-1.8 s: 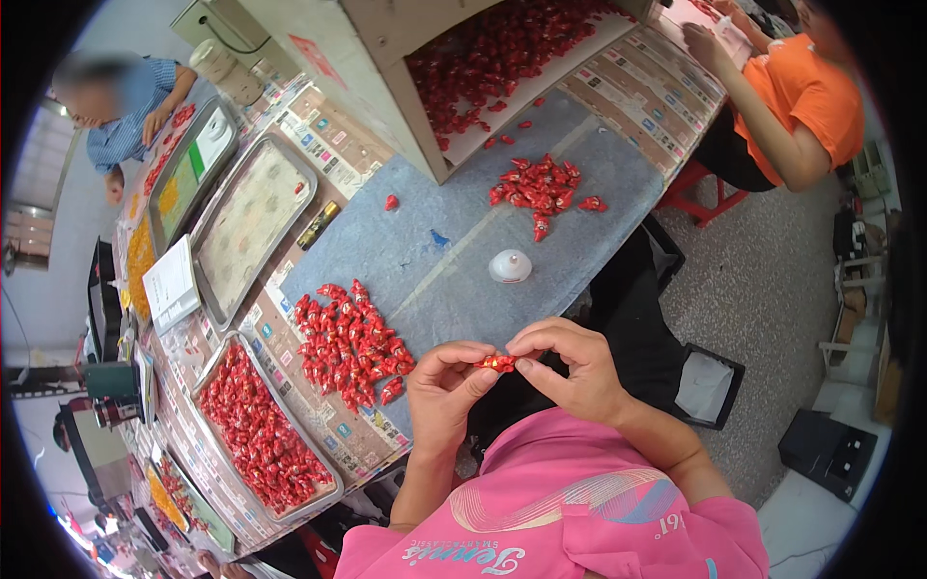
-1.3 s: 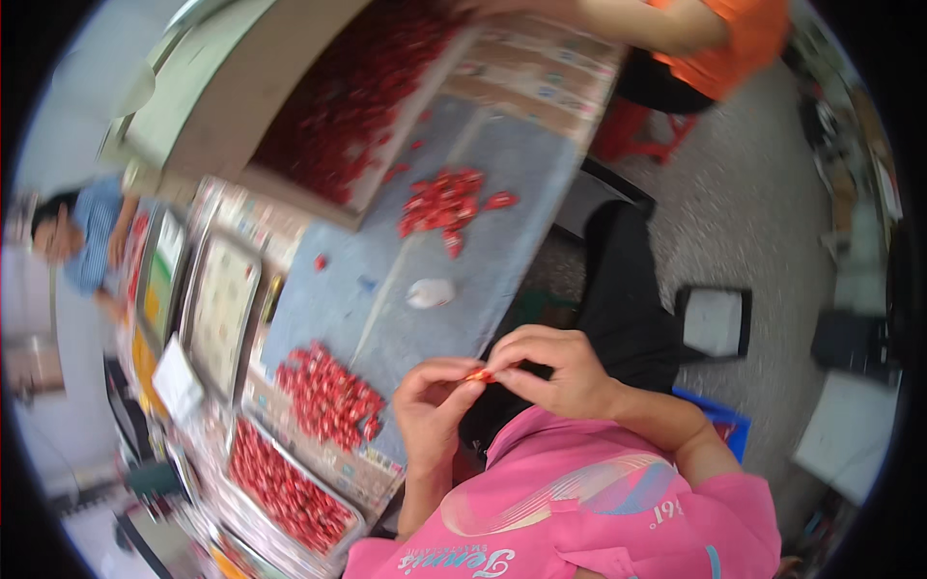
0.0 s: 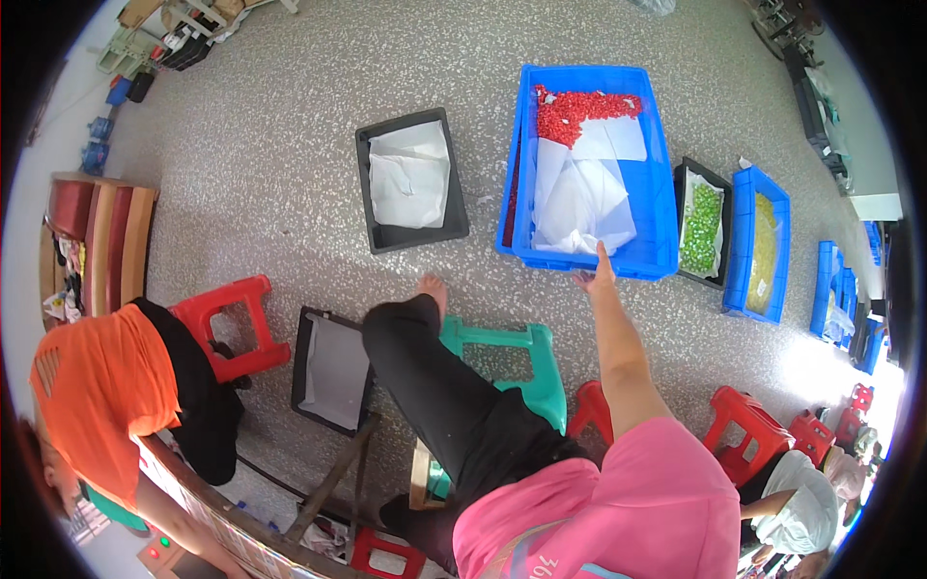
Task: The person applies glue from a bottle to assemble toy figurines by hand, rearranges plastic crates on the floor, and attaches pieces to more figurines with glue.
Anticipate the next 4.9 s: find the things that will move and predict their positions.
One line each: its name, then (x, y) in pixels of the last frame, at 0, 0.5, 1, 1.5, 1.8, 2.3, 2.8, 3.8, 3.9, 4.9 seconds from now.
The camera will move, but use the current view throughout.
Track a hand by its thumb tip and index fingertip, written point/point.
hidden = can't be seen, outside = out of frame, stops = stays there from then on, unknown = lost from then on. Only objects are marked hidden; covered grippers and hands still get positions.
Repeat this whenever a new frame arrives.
blue plastic crate with red pieces and white paper: (594, 171) (596, 173) (576, 217) (567, 198) (533, 171) (500, 178) (459, 147) (448, 157) stops
black tray lined with crumpled white paper: (411, 179) (411, 179) (411, 179) (411, 179) (411, 179) (402, 196) (328, 196) (318, 210) (318, 198) (350, 153)
left hand: (404, 568)/(396, 564) (465, 297)/(460, 284) (528, 294)/(505, 284) (509, 269)/(507, 257) (481, 244)/(474, 236) (405, 257)/(416, 259) (311, 255)/(316, 253) (301, 281)/(306, 283) (296, 270)/(300, 271) (356, 300)/(359, 300)
right hand: (600, 240)/(594, 256) (599, 282)/(592, 277) (577, 361)/(572, 347) (572, 354)/(565, 340) (557, 318)/(551, 305) (539, 311)/(535, 302) (464, 263)/(465, 258) (422, 249)/(427, 242) (420, 248)/(425, 240) (441, 304)/(444, 301)

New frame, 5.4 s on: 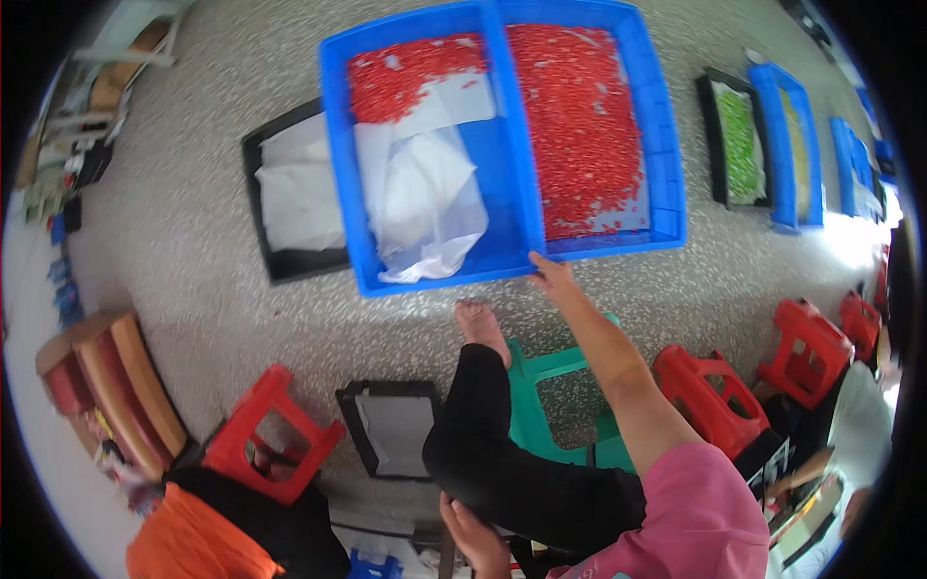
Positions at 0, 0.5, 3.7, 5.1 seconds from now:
right hand: (533, 252)/(539, 247) (547, 232)/(552, 229) (492, 463)/(496, 447) (472, 452)/(473, 445)

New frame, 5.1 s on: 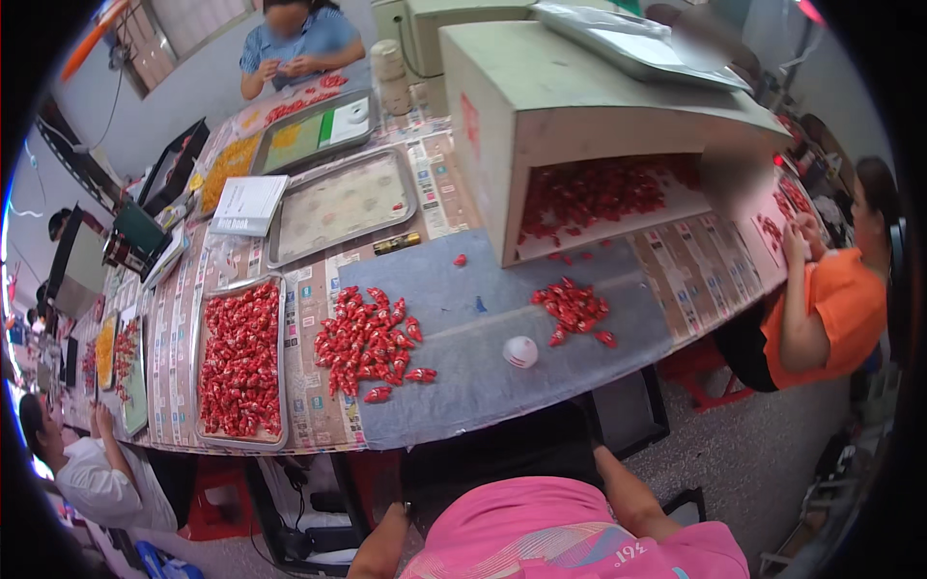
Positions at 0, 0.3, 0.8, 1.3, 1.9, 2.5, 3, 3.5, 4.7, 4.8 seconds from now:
white glue bottle: (520, 352) (520, 352) (520, 352) (520, 352) (520, 352) (520, 352) (520, 352) (520, 352) (550, 370) (584, 368)
small red toy figurine: (422, 375) (422, 375) (422, 375) (422, 375) (422, 375) (412, 383) (457, 412) (464, 420) (402, 391) (397, 389)
right hand: (585, 435)/(580, 431) (580, 407)/(575, 403) (581, 423)/(576, 418) (590, 406)/(585, 402) (559, 401)/(561, 380) (528, 407)/(529, 385) (478, 410)/(471, 397) (483, 418)/(478, 413) (536, 388)/(545, 352) (573, 382)/(582, 346)

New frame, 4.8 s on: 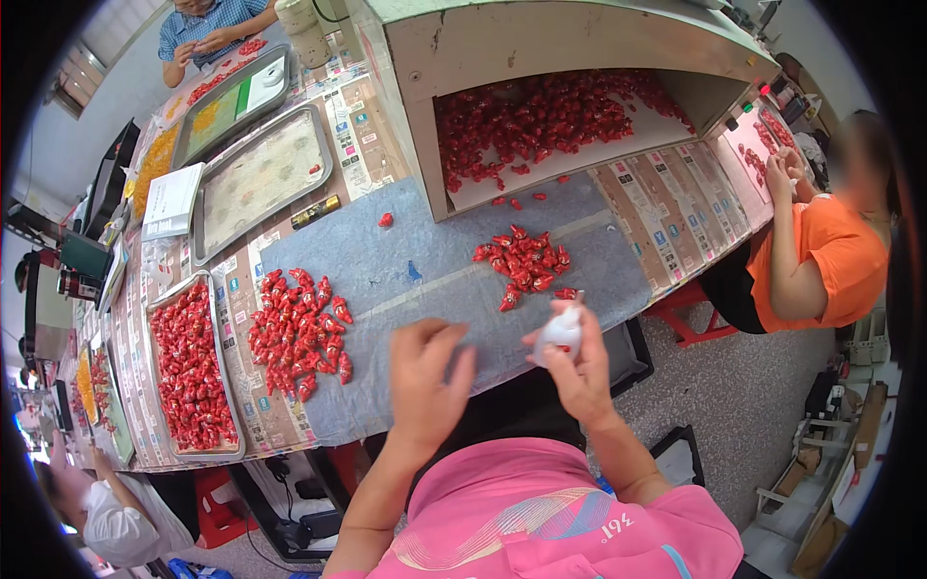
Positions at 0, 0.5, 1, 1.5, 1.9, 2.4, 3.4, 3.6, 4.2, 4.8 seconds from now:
white glue bottle: (559, 334) (576, 295) (540, 332) (542, 345) (539, 357) (527, 364) (522, 364) (524, 364) (523, 365) (537, 358)
small red toy figurine: (511, 298) (500, 302) (450, 340) (451, 348) (450, 348) (451, 352) (453, 357) (453, 357) (453, 357) (449, 349)
left hand: (466, 355)/(462, 331) (494, 315)/(496, 299) (465, 352)/(451, 326) (463, 360)/(454, 332) (462, 363)/(456, 339) (462, 364)/(454, 344) (464, 368)/(451, 349) (465, 368)/(452, 349) (465, 368)/(452, 350) (463, 362)/(448, 342)
right hand: (547, 347)/(555, 304) (568, 306)/(577, 266) (537, 349)/(533, 302) (533, 363)/(559, 322) (535, 374)/(556, 331) (520, 381)/(545, 339) (514, 379)/(539, 342) (514, 379)/(539, 343) (513, 381)/(538, 344) (521, 377)/(546, 342)

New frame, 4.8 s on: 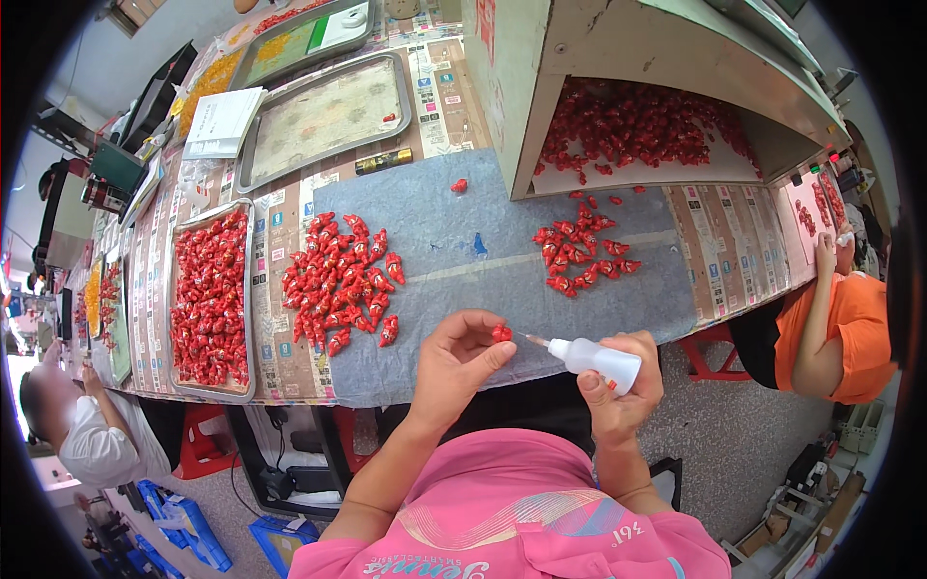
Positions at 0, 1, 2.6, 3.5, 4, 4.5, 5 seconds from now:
white glue bottle: (600, 362) (414, 349) (569, 390) stops
black and gold lighter: (382, 161) (382, 161) (599, 363) (593, 354) stops
small red toy figurine: (501, 333) (466, 298) stops
left hand: (511, 349)/(500, 325) (416, 354)/(414, 317) (583, 394)/(573, 386) unknown
right hand: (571, 376)/(602, 347) (429, 220)/(419, 205) (608, 354)/(590, 367) (606, 350)/(586, 361) stops

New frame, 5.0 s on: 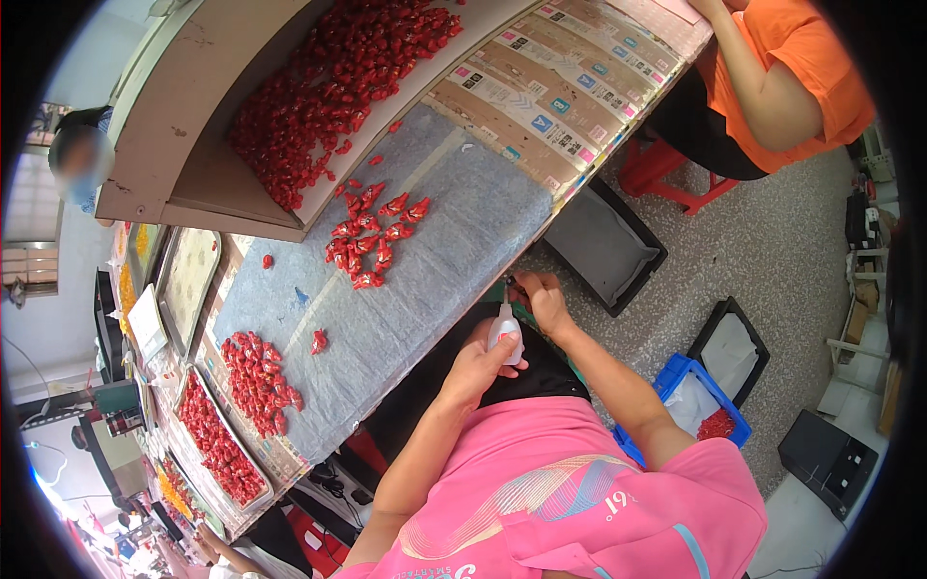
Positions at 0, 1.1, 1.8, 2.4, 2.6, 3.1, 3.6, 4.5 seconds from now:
white glue bottle: (505, 337) (400, 428) (358, 411) (418, 346) (424, 342) (417, 323) (423, 322) (417, 344)
black and gold lighter: (511, 284) (334, 308) (234, 276) stops
small red toy figurine: (319, 340) (319, 340) (319, 340) (327, 337) (336, 331) (359, 342) (355, 357) (375, 359)
left hand: (516, 331)/(514, 325) (409, 444)/(412, 397) (367, 425)/(349, 380) (324, 350)/(310, 337) (328, 339)/(321, 333) (358, 356)/(346, 343) (355, 370)/(347, 350) (375, 374)/(366, 352)
right hand: (520, 272)/(512, 295) (347, 321)/(310, 290) (325, 357)/(316, 342) (414, 356)/(401, 337) (419, 357)/(407, 331) (409, 346)/(405, 309) (410, 347)/(418, 300) (405, 365)/(414, 324)

